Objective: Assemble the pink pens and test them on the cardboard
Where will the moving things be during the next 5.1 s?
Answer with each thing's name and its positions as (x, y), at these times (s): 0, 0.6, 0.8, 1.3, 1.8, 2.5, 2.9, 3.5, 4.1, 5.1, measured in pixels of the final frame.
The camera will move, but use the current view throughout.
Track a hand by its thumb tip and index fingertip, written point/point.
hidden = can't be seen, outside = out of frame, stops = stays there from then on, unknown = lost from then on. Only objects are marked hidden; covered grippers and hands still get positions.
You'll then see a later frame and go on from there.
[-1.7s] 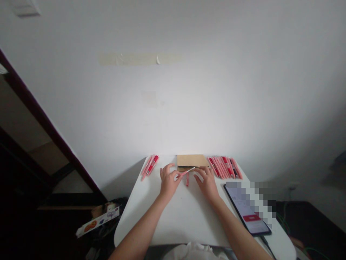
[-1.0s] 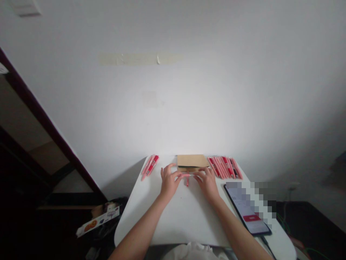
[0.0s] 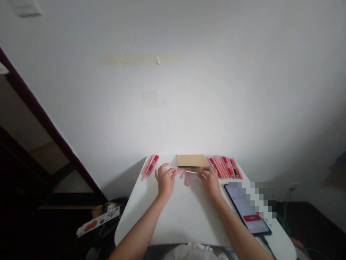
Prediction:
left hand: (175, 173)/(176, 172) (173, 171)/(174, 170) (173, 171)/(174, 170) (173, 171)/(174, 170) (171, 171)/(173, 169) (172, 173)/(171, 176) (172, 174)/(171, 177) (174, 176)/(173, 173) (176, 174)/(178, 172) (175, 178)/(176, 178)

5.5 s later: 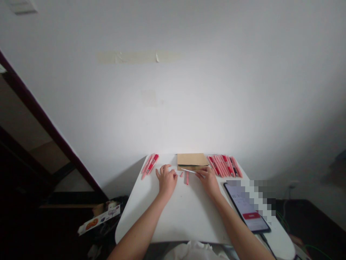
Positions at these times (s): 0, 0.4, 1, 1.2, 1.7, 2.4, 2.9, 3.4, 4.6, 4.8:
white pen refill: (189, 171) (189, 171) (187, 175) (187, 174) (178, 164) (176, 172) stops
left hand: (175, 176)/(176, 177) (176, 176)/(176, 176) (181, 177)/(181, 174) (181, 177)/(182, 175) (173, 170)/(173, 171) (176, 177)/(176, 175) (177, 178)/(176, 177) (173, 170)/(174, 168) (171, 171)/(171, 168) (177, 173)/(177, 172)

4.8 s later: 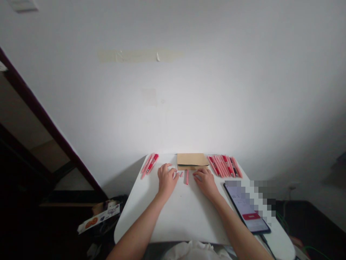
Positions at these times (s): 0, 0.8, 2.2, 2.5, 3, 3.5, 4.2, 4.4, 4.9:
small pink pen tip: (181, 173) (181, 173) hidden hidden (181, 172) (189, 170) stops
left hand: (177, 173)/(177, 172) (180, 175)/(179, 176) (172, 169)/(171, 171) (171, 169)/(170, 171) (171, 168)/(170, 170) (177, 171)/(176, 172) (180, 174)/(180, 174) stops
right hand: (196, 176)/(194, 175) (196, 176)/(193, 175) (183, 172)/(181, 173) (181, 173)/(181, 175) (181, 171)/(181, 172) (190, 171)/(188, 171) stops

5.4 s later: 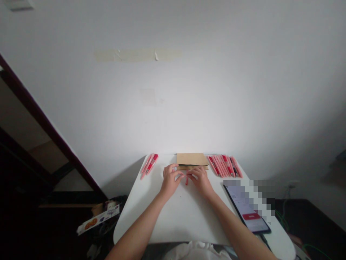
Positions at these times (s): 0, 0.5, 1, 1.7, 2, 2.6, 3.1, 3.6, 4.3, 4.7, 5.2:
pink pen cap: (187, 180) (187, 180) (187, 180) (187, 180) (187, 180) (187, 180) (187, 180) (187, 179) (190, 171) (188, 172) (187, 173)

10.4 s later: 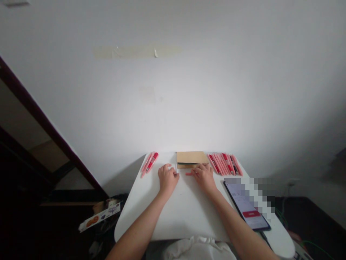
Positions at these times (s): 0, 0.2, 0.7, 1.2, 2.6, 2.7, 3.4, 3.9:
white pen refill: (176, 170) (176, 169) (177, 169) (177, 168) (186, 168) stops
left hand: (177, 174)/(176, 175) (176, 173)/(176, 174) (177, 172)/(176, 173) (177, 171)/(176, 173) (182, 171)/(182, 174) (182, 172)/(183, 175) (183, 173)/(183, 173) (174, 173)/(175, 172)

